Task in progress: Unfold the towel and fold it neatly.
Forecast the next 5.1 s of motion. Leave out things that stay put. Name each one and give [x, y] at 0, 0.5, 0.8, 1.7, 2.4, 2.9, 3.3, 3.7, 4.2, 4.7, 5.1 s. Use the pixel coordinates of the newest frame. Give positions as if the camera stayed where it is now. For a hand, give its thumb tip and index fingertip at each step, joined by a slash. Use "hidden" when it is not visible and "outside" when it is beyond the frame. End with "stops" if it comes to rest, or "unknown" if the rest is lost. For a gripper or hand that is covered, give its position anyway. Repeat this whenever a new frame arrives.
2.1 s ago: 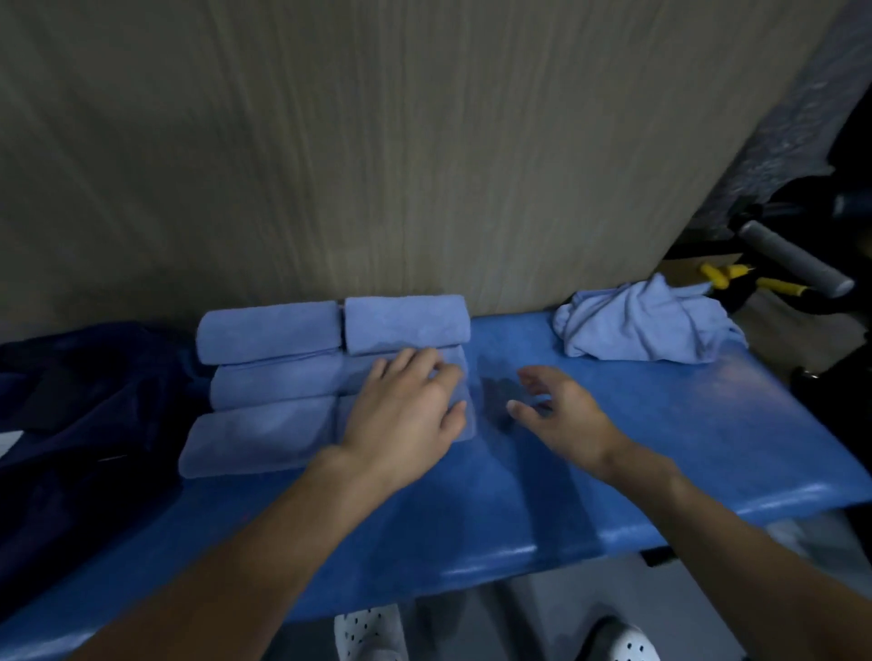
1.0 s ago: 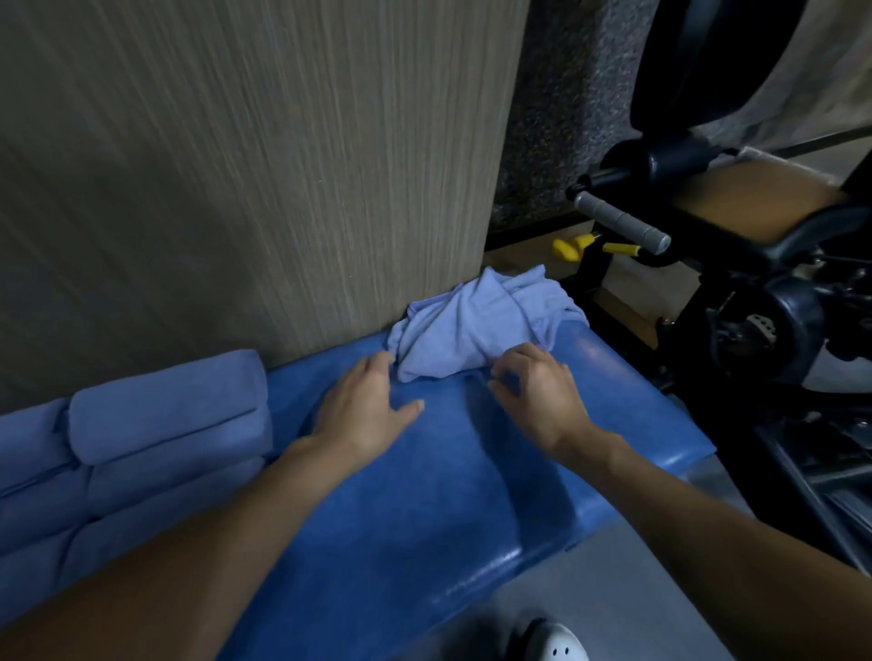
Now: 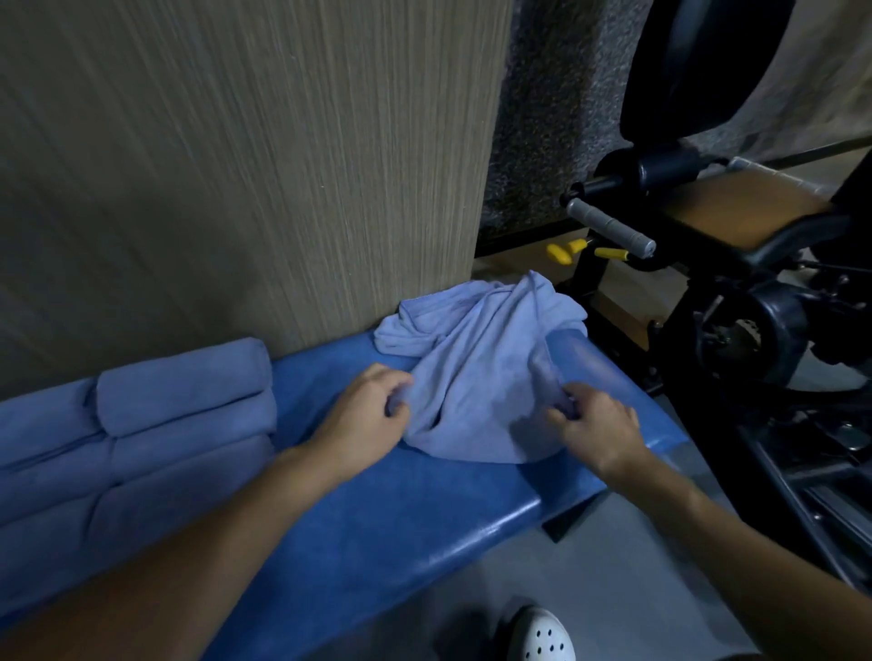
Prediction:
light blue towel: [488, 388] [515, 386] [512, 361] [462, 458] [449, 444] [432, 398] [454, 351] [491, 435] [522, 342] [457, 455] [448, 502]
left hand: [407, 401]/[410, 390] [428, 382]/[415, 388] [384, 303]/[383, 309] [373, 437]/[346, 449] [298, 290]/[294, 315] [149, 188]/[146, 164] [84, 208]/[40, 183] [142, 245]/[122, 241] [279, 205]/[266, 206] [307, 464]/[301, 514] [356, 470]/[366, 474]
right hand: [550, 410]/[565, 422] [615, 431]/[634, 434] [651, 363]/[659, 363] [548, 477]/[553, 481] [618, 408]/[613, 406] [750, 275]/[755, 243] outside/[858, 206] outside [838, 196]/[838, 214] [636, 468]/[633, 482] [573, 496]/[567, 505]

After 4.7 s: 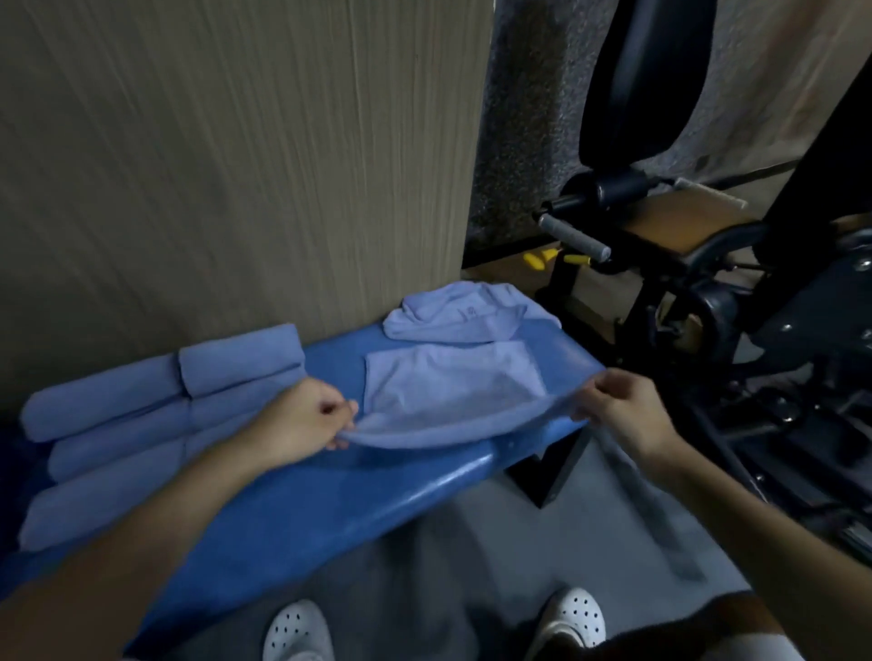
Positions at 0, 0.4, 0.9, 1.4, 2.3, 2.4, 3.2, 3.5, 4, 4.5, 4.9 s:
light blue towel: [456, 398] [450, 441] [443, 433] [441, 442] [443, 436] [443, 436] [449, 421] [448, 410] [481, 375] [506, 397] [500, 368]
left hand: [349, 403]/[348, 435] [381, 415]/[388, 419] [404, 403]/[415, 410] [382, 367]/[376, 363] [381, 370]/[382, 370] [382, 371]/[384, 372] [379, 340]/[369, 362] [353, 325]/[356, 324] [300, 271]/[296, 267] [280, 224]/[271, 196] [278, 221]/[282, 244]
right hand: [583, 397]/[580, 405] [542, 427]/[537, 433] [511, 391]/[509, 401] [524, 362]/[529, 344] [528, 370]/[542, 381] [525, 372]/[536, 379] [552, 339]/[561, 367] [579, 318]/[575, 340] [682, 253]/[680, 274] [786, 193]/[766, 200] [776, 202]/[752, 242]

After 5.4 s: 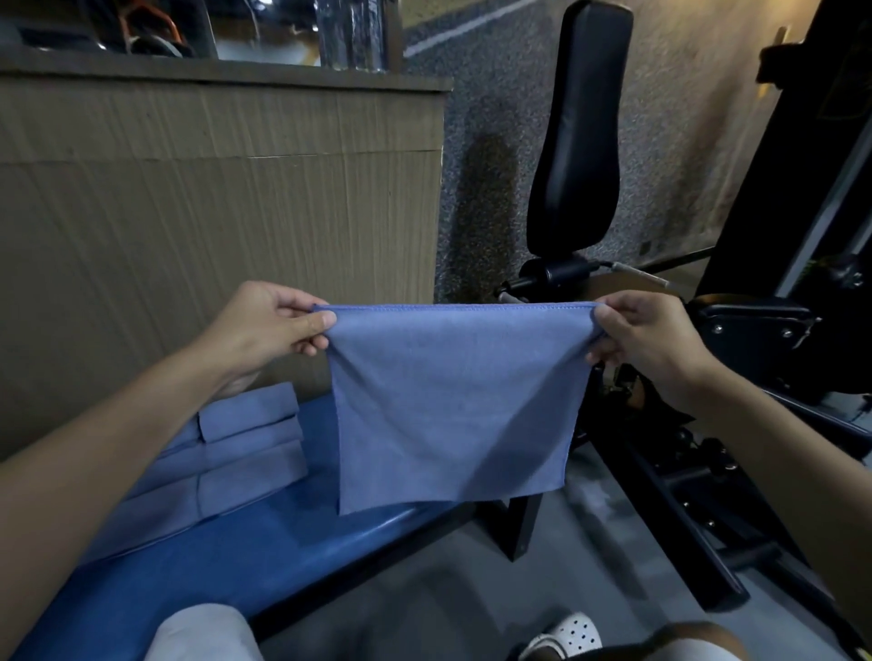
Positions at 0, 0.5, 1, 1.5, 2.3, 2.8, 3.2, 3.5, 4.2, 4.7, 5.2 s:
light blue towel: [456, 402] [461, 398] [440, 413] [431, 380] [432, 445] stops
left hand: [331, 321]/[331, 315] [331, 316]/[334, 315] [343, 344]/[346, 346] [337, 389]/[340, 387] [357, 418]/[361, 423] [359, 414]/[358, 416] [362, 416]/[358, 419] [369, 400]/[367, 401] [401, 446]/[392, 417] [405, 447]/[400, 421] [414, 451]/[416, 436]
right hand: [597, 306]/[588, 317] [606, 313]/[601, 332] [549, 334]/[546, 348] [531, 363]/[527, 369] [514, 413]/[507, 421] [494, 401]/[493, 405] [496, 407]/[495, 408] [489, 404]/[496, 398] [469, 433]/[477, 420] [459, 433]/[463, 422] [460, 435]/[465, 423]

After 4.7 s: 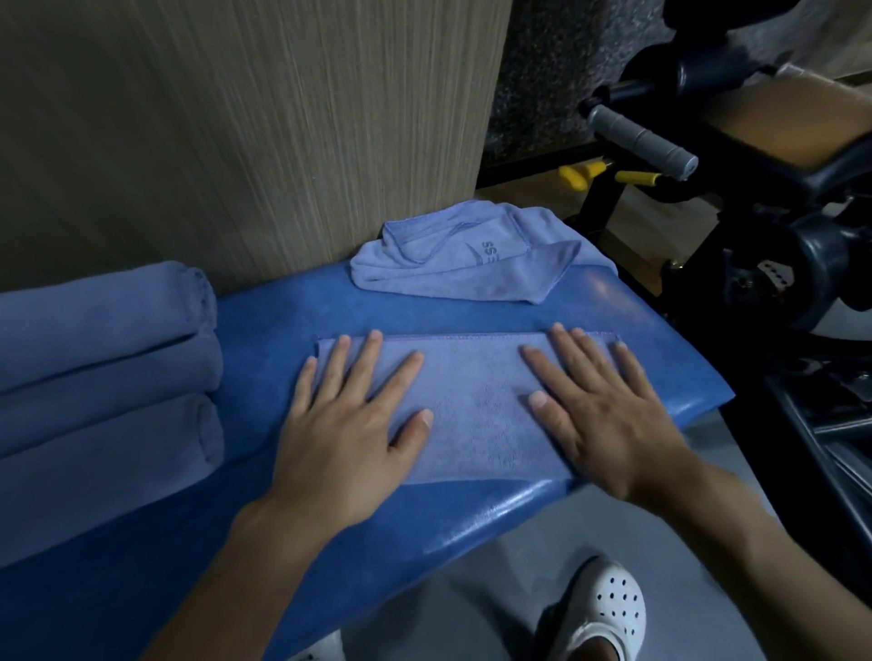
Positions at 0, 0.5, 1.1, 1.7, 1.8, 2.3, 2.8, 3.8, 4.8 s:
light blue towel: [470, 406] [474, 406] [447, 421] [439, 438] [440, 442] [444, 460] [448, 460] [453, 454] [458, 470]
left hand: [423, 412]/[414, 350] [441, 427]/[445, 382] [410, 429]/[396, 395] [404, 420]/[393, 382] [413, 436]/[403, 377] [400, 386]/[380, 329] [394, 355]/[368, 351] [391, 352]/[379, 339] [384, 392]/[389, 376]
right hand: [535, 391]/[534, 354] [538, 398]/[537, 358] [468, 432]/[476, 396] [472, 439]/[468, 405] [464, 445]/[461, 407] [484, 389]/[517, 359] [472, 355]/[505, 359] [481, 363]/[513, 359] [517, 374]/[527, 372]

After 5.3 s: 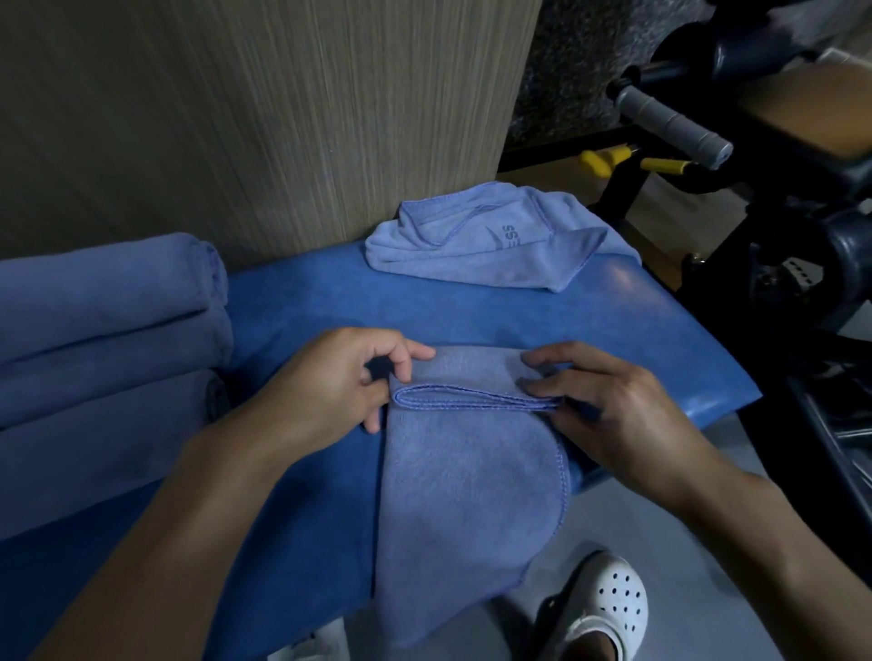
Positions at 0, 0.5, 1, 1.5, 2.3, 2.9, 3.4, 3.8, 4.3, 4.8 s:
light blue towel: [470, 470] [471, 471] [471, 471] [480, 437] [483, 454] [481, 390] [488, 401] [493, 403] [415, 329] [70, 370]
left hand: [384, 384]/[396, 387] [429, 397]/[409, 373] [425, 418]/[408, 366] [410, 361]/[401, 335] [434, 436]/[428, 367] [429, 401]/[413, 361] [465, 424]/[467, 365] [470, 462]/[453, 379] [323, 401]/[288, 293] outside
right hand: [542, 414]/[524, 393] [528, 392]/[543, 396] [510, 424]/[536, 377] [535, 365]/[543, 343] [521, 429]/[534, 346] [537, 393]/[538, 354] [519, 412]/[544, 380] [515, 456]/[528, 366] [409, 378]/[466, 280] outside

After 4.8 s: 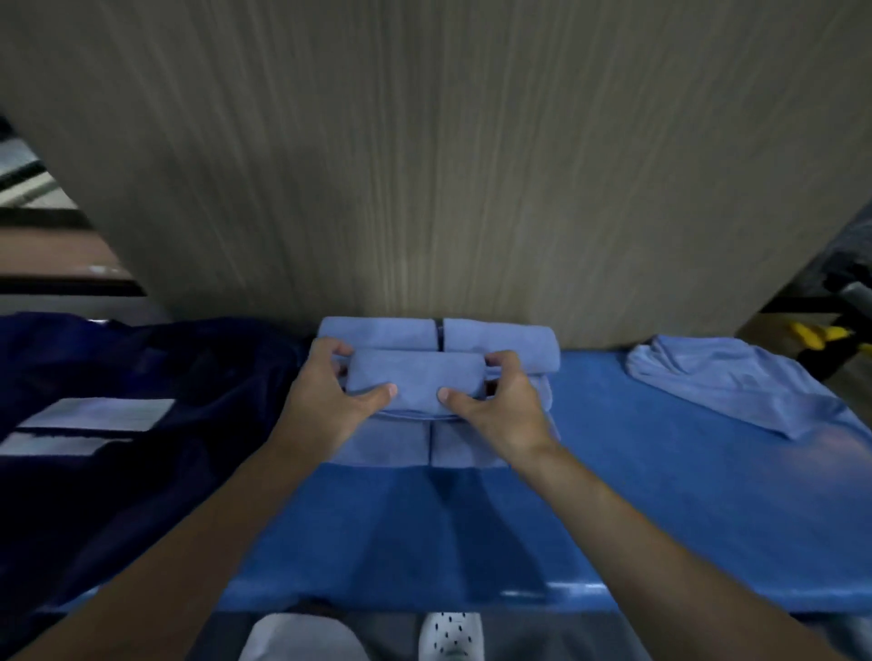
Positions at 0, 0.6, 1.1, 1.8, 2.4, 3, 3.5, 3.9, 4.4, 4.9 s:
light blue towel: [416, 380] [385, 390] [354, 385] stops
light blue towel with lettering: [743, 384] [743, 384] [743, 384] [743, 384] [799, 457] [744, 467] [741, 463] [746, 476] [772, 449] [727, 483]
left hand: [394, 387]/[357, 352] [349, 397]/[336, 367] [503, 362]/[500, 348] [673, 407]/[680, 365] [752, 445]/[715, 434] [701, 463]/[656, 466] [694, 447]/[674, 453] [680, 501]/[656, 487] [691, 348]/[670, 376] [644, 451]/[645, 443]
right hand: [445, 389]/[478, 359] [397, 384]/[428, 358] [517, 358]/[527, 350] [742, 441]/[744, 403] [859, 599]/[859, 563] [849, 505]/outside outside [852, 504]/outside outside [850, 563]/[867, 508]

